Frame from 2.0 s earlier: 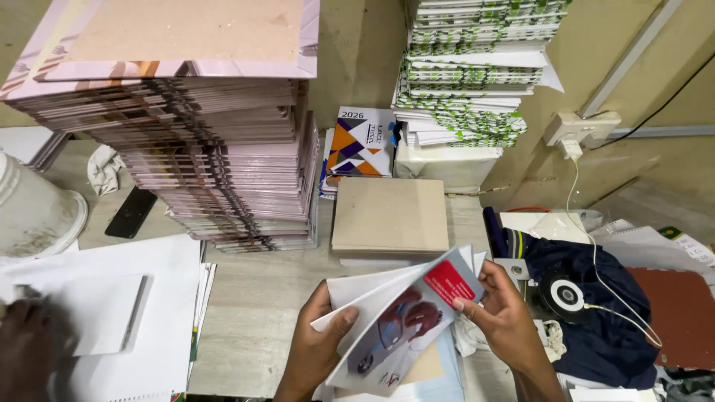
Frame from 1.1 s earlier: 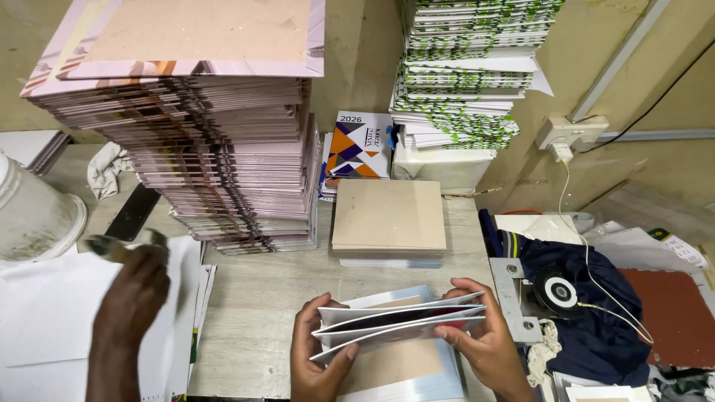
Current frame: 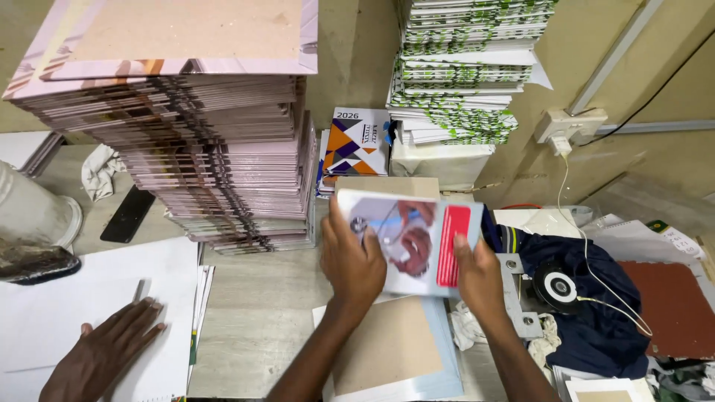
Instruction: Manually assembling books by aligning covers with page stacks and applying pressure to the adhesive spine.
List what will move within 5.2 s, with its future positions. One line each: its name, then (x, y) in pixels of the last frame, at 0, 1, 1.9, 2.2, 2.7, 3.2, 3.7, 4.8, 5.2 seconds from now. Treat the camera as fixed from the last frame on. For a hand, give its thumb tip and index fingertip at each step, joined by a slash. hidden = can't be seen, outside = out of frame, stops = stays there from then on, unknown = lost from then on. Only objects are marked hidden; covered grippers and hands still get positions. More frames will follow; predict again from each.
bunch of printed covers with doctor photo: (408, 243) (392, 212) (387, 203) stops
stack of blue-and-white bordered cover boards: (387, 348) (387, 348) (387, 348) (387, 348) (389, 340) (383, 328) stops
white lining sheet: (73, 322) (73, 322) (73, 322) (73, 322) (73, 322) (260, 310) (356, 363) outside (393, 349)
white cloth rag: (466, 326) (466, 326) (481, 327) (482, 301) stops
left hand: (365, 233)/(328, 199) (384, 191)/(357, 175) (386, 195)/(357, 175) (360, 313)/(334, 281) (332, 318)/(321, 299) (260, 321)/(257, 293) (343, 378)/(349, 349) (389, 398)/(388, 387) (332, 317)/(332, 326)
right hand: (456, 238)/(446, 250) (416, 171)/(421, 197) (469, 313)/(467, 311) (485, 306)/(485, 288) (439, 318)/(447, 300) (478, 341)/(473, 331) (393, 335)/(390, 315) (410, 400)/(415, 393) (440, 303)/(447, 308)

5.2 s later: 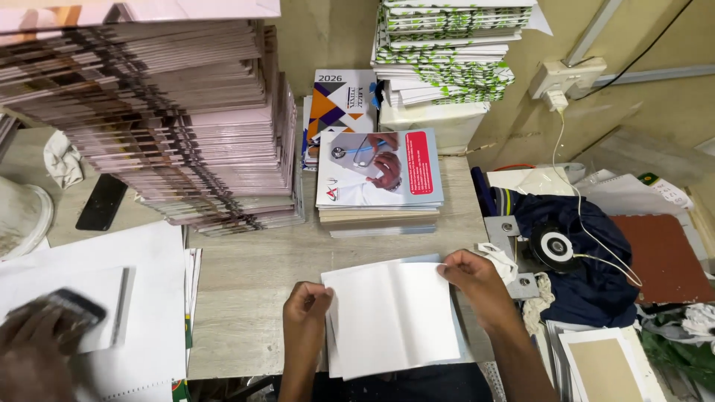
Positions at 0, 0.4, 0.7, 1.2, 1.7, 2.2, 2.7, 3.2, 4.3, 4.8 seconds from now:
white lining sheet: (393, 317) (392, 314) (393, 320) (400, 334) (409, 340) (408, 343) (405, 341) (403, 338) (390, 317) (390, 317)
white cloth rag: (497, 262) (497, 262) (497, 262) (497, 262) (497, 262) (497, 262) (497, 262) (497, 262) (480, 270) (425, 283)
left hand: (329, 290)/(330, 299) (338, 290)/(312, 265) (328, 294)/(322, 281) (324, 315)/(317, 289) (334, 318)/(343, 307) (329, 317)/(342, 312) (326, 315)/(336, 307) (325, 310)/(328, 295) (460, 318)/(435, 269) (461, 374)/(447, 321)
right hand: (440, 269)/(446, 274) (437, 266)/(440, 248) (452, 272)/(458, 262) (464, 278)/(467, 278) (477, 279)/(479, 281) (476, 285)/(481, 284) (474, 285)/(477, 287) (469, 283)/(470, 285) (473, 278)/(475, 262) (427, 281)/(434, 282)

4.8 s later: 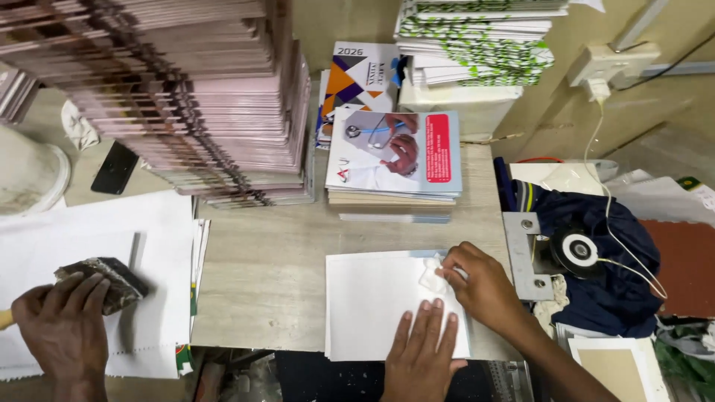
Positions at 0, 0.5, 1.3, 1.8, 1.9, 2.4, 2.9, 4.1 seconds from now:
white cloth rag: (436, 276) (329, 269) (380, 344) (431, 291) (415, 285) (359, 299) (325, 333) (417, 295)
left hand: (464, 368)/(455, 315) (455, 364)/(468, 332) (319, 261)/(340, 244) (411, 352)/(383, 293) (426, 375)/(408, 316) (404, 352)/(405, 325) (392, 363)/(396, 333) (305, 268)/(343, 261)
right hand: (437, 272)/(445, 273) (338, 275)/(335, 280) (368, 340)/(381, 330) (425, 260)/(442, 278) (416, 245)/(432, 263) (359, 262)/(369, 277) (326, 291)/(329, 298) (439, 256)/(445, 276)

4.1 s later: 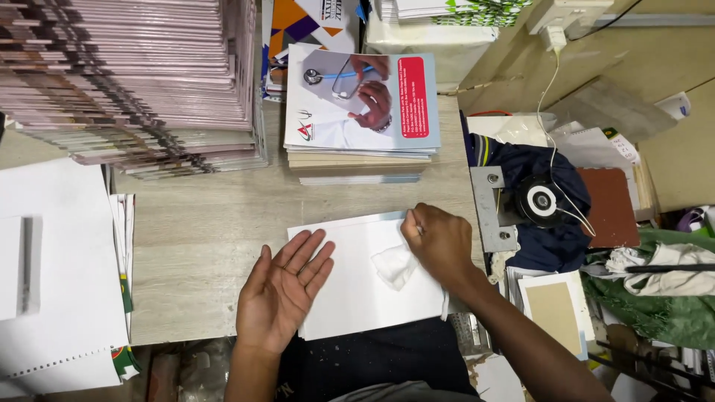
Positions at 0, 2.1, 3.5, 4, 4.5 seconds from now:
stack of blue-and-white bordered cover boards: (369, 277) (369, 277) (373, 300) (370, 312) (388, 287)
white lining sheet: (369, 276) (386, 177) (355, 100) stops
white cloth rag: (395, 266) (504, 301) stops
left hand: (265, 248)/(308, 234) (309, 225)/(316, 235) (322, 330)/(309, 313) outside (229, 315)/(201, 242)
right hand: (412, 220)/(419, 240) (468, 196)/(468, 170) (430, 282)/(426, 262) (429, 290)/(417, 279) (438, 319)/(458, 226)

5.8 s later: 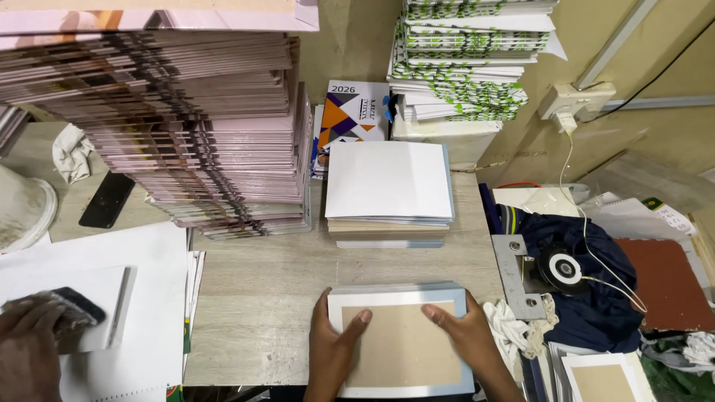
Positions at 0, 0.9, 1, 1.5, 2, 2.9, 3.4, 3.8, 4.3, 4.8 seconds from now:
stack of blue-and-white bordered cover boards: (401, 342) (403, 332) (403, 332) (398, 331) (400, 334) (391, 362) (370, 327) (387, 315) (404, 322) (410, 326)
left hand: (367, 312)/(327, 286) (314, 319)/(357, 276) (340, 315)/(388, 281) (400, 396)/(415, 342) (358, 328)/(335, 294) outside/(392, 320) (413, 371)/(401, 298) (366, 354)/(350, 292) (369, 359)/(354, 291) (383, 357)/(342, 299)
right hand: (426, 304)/(453, 284) (371, 394)/(394, 330) (374, 377)/(397, 329) (463, 302)/(461, 292) (441, 304)/(455, 280) (437, 397)/(445, 297) (384, 362)/(405, 292) (416, 359)/(417, 289) (438, 363)/(474, 267) (435, 357)/(489, 295)

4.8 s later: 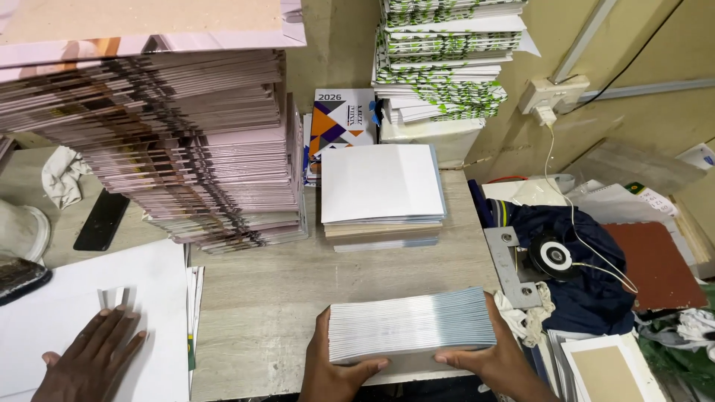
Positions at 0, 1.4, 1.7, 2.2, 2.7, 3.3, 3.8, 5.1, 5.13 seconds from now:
stack of blue-and-white bordered cover boards: (411, 327) (395, 322) (395, 322) (397, 323) (406, 328) stops
white lining sheet: (50, 329) (50, 329) (50, 329) (50, 329) (50, 329) (50, 329) (50, 329) (270, 325) (268, 325)
left hand: (388, 359)/(343, 305) (382, 298)/(371, 267) (369, 296)/(342, 265) (341, 333)/(331, 306) (357, 341)/(337, 313) (335, 336)/(331, 316) (329, 336)/(335, 324) (299, 323)/(279, 305) (294, 325)/(278, 306)
right hand: (438, 356)/(486, 291) (385, 300)/(411, 321) (407, 301)/(424, 321) (450, 316)/(453, 293) (456, 318)/(459, 294) (476, 293)/(459, 293) (464, 289)/(457, 297) (458, 275)/(453, 284) (458, 275)/(453, 284)

